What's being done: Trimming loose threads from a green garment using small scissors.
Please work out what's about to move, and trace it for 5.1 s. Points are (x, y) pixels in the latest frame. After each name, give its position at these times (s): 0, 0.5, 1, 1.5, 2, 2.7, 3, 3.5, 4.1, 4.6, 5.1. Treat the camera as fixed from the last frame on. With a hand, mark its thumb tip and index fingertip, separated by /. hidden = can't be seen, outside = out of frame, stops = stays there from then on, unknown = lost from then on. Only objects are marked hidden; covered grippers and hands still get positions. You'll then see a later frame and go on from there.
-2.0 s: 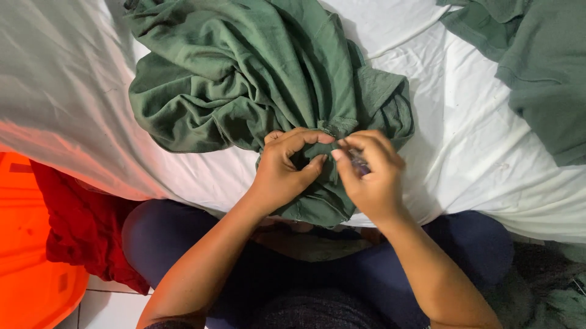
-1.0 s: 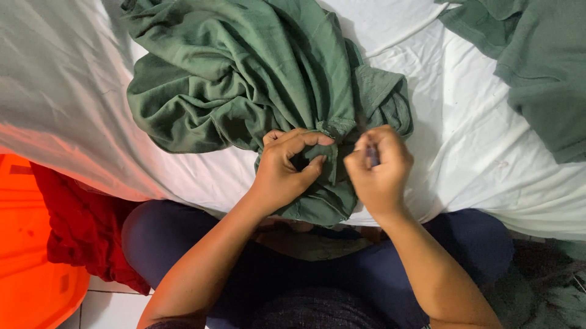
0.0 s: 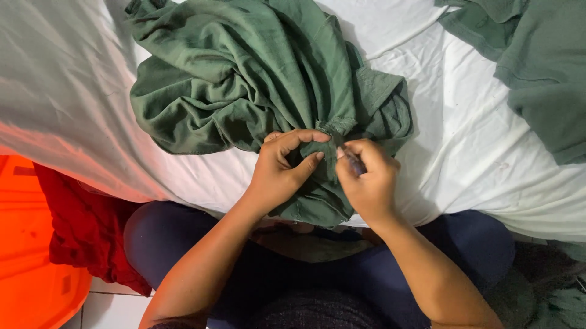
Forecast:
small purple-handled thread scissors: (350, 158) (361, 150) (358, 153) (360, 136) (352, 157) (342, 162) (333, 162) (345, 168) (407, 135) (348, 162) (358, 161)
left hand: (319, 152)/(327, 133) (316, 154)/(319, 129) (320, 164)/(332, 141) (321, 159)/(328, 141) (319, 145)/(321, 143) (309, 140)/(315, 139) (317, 147)/(321, 150) (314, 145)/(316, 149) (309, 141)/(313, 144) (321, 147)/(315, 135) (312, 140)/(307, 137)
right hand: (343, 148)/(345, 149) (343, 150)/(345, 146) (339, 146)/(345, 145) (344, 143)/(342, 147) (343, 160)/(330, 144) (324, 155)/(329, 154) (332, 152)/(329, 152) (330, 155)/(329, 157) (384, 134)/(382, 152) (329, 154)/(330, 149) (350, 148)/(346, 153)

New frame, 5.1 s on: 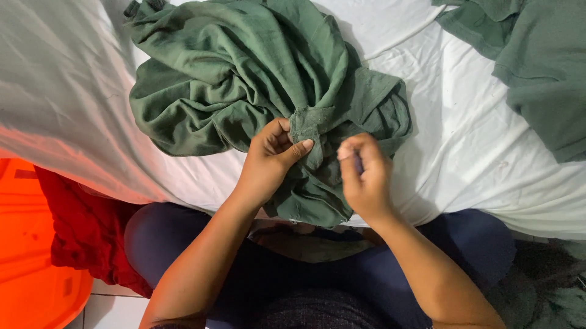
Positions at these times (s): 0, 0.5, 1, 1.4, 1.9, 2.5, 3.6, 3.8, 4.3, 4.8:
small purple-handled thread scissors: (357, 160) (346, 160) (364, 139) (336, 159) (347, 163) (373, 152) (340, 169) (379, 156) (335, 174) (365, 167)
left hand: (310, 139)/(306, 136) (315, 145)/(315, 136) (320, 153)/(320, 146) (319, 154)/(318, 152) stops
right hand: (348, 147)/(345, 152) (328, 149)/(337, 144) (357, 135)/(354, 141) (328, 146)/(329, 146) (336, 148)/(334, 152) (360, 140)/(354, 149) (340, 155)/(335, 154) (363, 145)/(358, 155) (339, 154)/(328, 155) (348, 151)/(346, 155)

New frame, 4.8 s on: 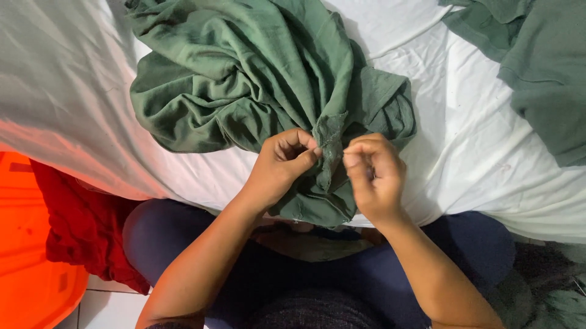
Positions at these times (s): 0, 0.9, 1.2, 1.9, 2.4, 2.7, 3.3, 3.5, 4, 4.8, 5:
small purple-handled thread scissors: (370, 168) (342, 165) (360, 147) (363, 147) (362, 147) (336, 181) (333, 175) (331, 171) (337, 173) (351, 172) (367, 141)
left hand: (319, 153)/(321, 152) (326, 151)/(320, 137) (325, 147)/(329, 140) (324, 145)/(322, 141) (310, 142)/(313, 153) (308, 142)/(311, 150) (310, 143)/(314, 149) (308, 143)/(313, 148) (303, 141)/(309, 137) (324, 145)/(324, 140) (324, 145)/(324, 140)
right hand: (353, 151)/(350, 155) (342, 150)/(338, 150) (353, 142)/(349, 148) (343, 147)/(352, 149) (355, 157)/(347, 155) (343, 173)/(323, 185) (338, 159)/(320, 174) (334, 159)/(320, 174) (341, 160)/(323, 175) (355, 160)/(336, 172) (357, 146)/(350, 149)

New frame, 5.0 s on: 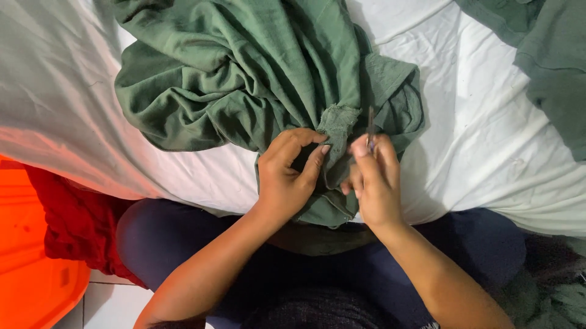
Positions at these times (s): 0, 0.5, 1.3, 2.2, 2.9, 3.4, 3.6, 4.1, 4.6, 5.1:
small purple-handled thread scissors: (371, 137) (365, 141) (334, 177) (326, 168) (362, 158) (357, 144) (368, 139) (378, 163) (372, 150) (369, 159)
left hand: (324, 144)/(323, 139) (317, 141)/(318, 147) (303, 139)/(308, 143) (300, 134)/(305, 142) (291, 137)/(300, 148) (326, 139)/(304, 104) (326, 140)/(321, 111) (306, 130)/(306, 113) (313, 135)/(311, 116) (306, 131)/(302, 111)
right hand: (359, 143)/(352, 146) (338, 149)/(345, 145) (341, 163)/(318, 178) (330, 153)/(313, 170) (372, 147)/(344, 155) (332, 154)/(334, 147) (342, 137)/(345, 136) (348, 159)/(351, 169) (346, 139)/(351, 140) (341, 156)/(348, 162)

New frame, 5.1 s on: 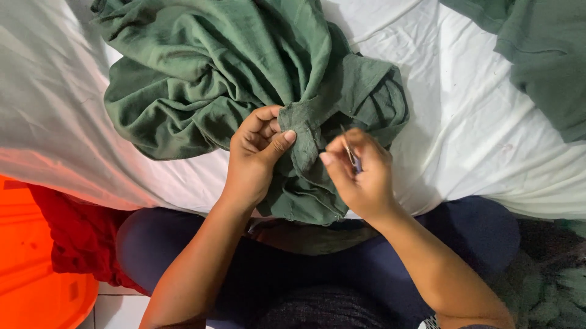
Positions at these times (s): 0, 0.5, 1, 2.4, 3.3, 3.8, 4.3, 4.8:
small purple-handled thread scissors: (351, 154) (350, 161) (369, 180) (339, 139) (313, 168) (358, 151) (334, 159) (318, 165)
left hand: (290, 130)/(284, 111) (293, 131)/(286, 111) (291, 130)/(280, 109) (287, 131)/(287, 118) (305, 141)/(297, 123) stops
right hand: (323, 152)/(331, 157) (327, 146)/(328, 150) (339, 177)/(347, 197) (324, 134)/(325, 139) (322, 151)/(314, 150) (343, 141)/(343, 154) (326, 145)/(329, 149) (317, 152)/(316, 149)

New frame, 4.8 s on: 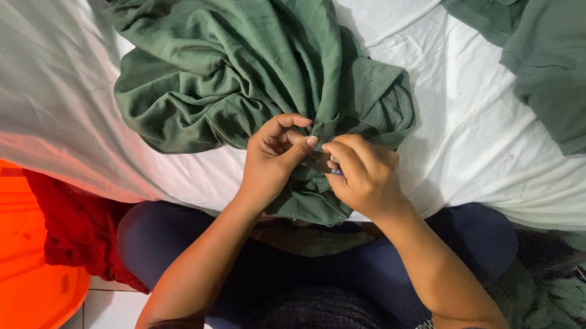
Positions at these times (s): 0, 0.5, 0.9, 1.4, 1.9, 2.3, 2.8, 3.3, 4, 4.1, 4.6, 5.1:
small purple-handled thread scissors: (329, 164) (359, 142) (335, 154) (362, 152) (327, 165) (354, 147) (355, 143) (324, 171) (322, 162) (319, 159) (305, 146) (305, 146)
left hand: (315, 139)/(308, 121) (315, 138)/(315, 127) (317, 145)/(319, 127) (311, 141)/(314, 129) (317, 143)/(319, 133) (310, 141)/(318, 137) (319, 141)/(321, 140) (295, 131)/(295, 132) (295, 135)/(298, 139) (293, 135)/(296, 138) (286, 136)/(290, 141) (291, 141)/(295, 148)
right hand: (329, 152)/(327, 149) (354, 139)/(351, 144) (336, 140)/(331, 145) (351, 134)/(347, 142) (328, 152)/(323, 152) (345, 143)/(341, 155) (349, 151)/(336, 154) (328, 159)/(311, 174) (326, 146)/(309, 164) (322, 146)/(306, 162) (312, 144)/(303, 158) (312, 143)/(305, 160)

